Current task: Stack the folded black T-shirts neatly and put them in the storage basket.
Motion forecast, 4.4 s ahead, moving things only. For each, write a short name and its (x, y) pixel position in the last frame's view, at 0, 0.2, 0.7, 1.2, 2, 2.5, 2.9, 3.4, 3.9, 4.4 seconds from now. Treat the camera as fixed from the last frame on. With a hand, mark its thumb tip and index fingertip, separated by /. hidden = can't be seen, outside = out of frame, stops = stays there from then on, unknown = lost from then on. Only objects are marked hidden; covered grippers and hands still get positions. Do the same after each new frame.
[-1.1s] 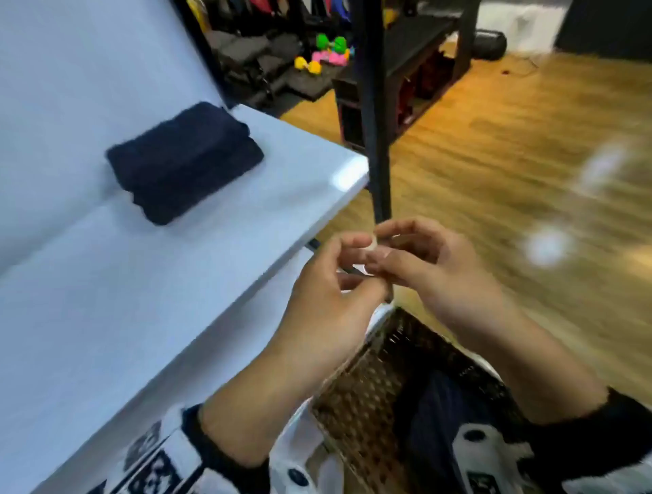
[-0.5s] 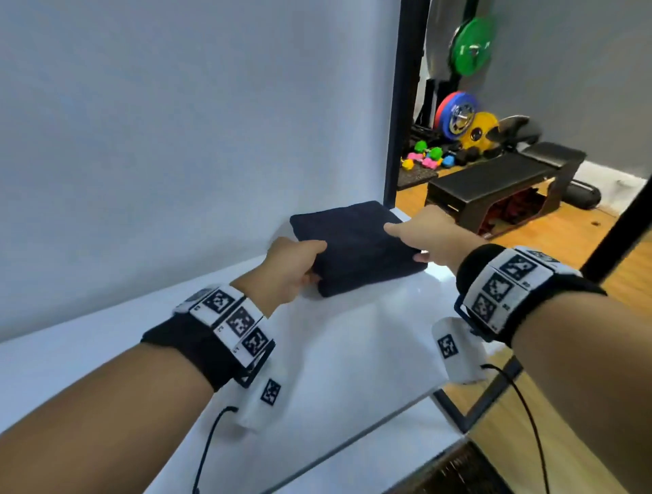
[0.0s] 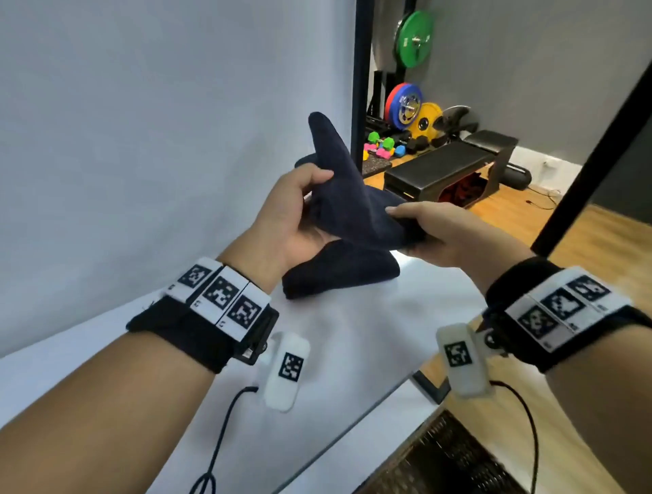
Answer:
folded black T-shirt: (354, 199) (470, 284) outside outside outside outside (458, 493) outside stops
folded black T-shirt: (341, 269) (341, 269) (341, 269) (341, 269) (341, 269) (341, 269) (341, 269) (341, 269) (339, 255) (431, 335)
folded black T-shirt: outside outside outside outside outside (506, 475) hidden hidden hidden hidden
left hand: (335, 181)/(343, 174) (403, 277)/(426, 263) outside outside outside (456, 486)/(437, 465) outside/(446, 473) outside/(498, 441) (310, 264)/(293, 266) (400, 360)/(406, 346)
right hand: (385, 214)/(388, 215) (527, 292)/(489, 279) outside outside outside outside outside (510, 481)/(514, 463) (366, 240)/(380, 239) (463, 356)/(465, 346)

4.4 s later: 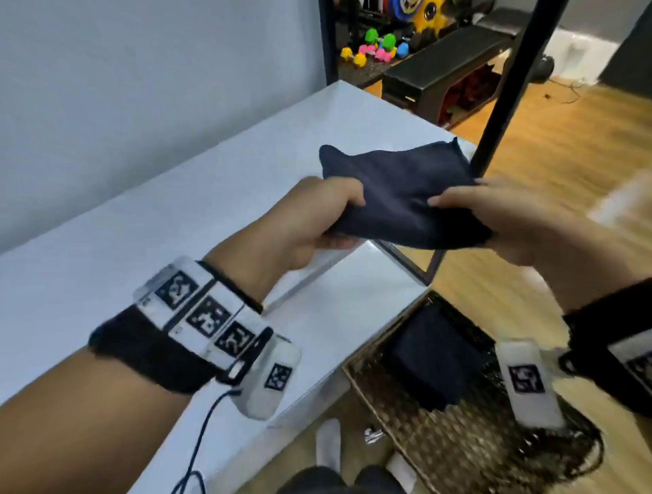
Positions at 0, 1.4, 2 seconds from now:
folded black T-shirt: (402, 196) (438, 349) (436, 343)
left hand: (359, 199)/(367, 191) (427, 366)/(431, 332) (412, 382)/(430, 352)
right hand: (427, 200)/(431, 194) (456, 367)/(481, 366) (427, 386)/(437, 347)

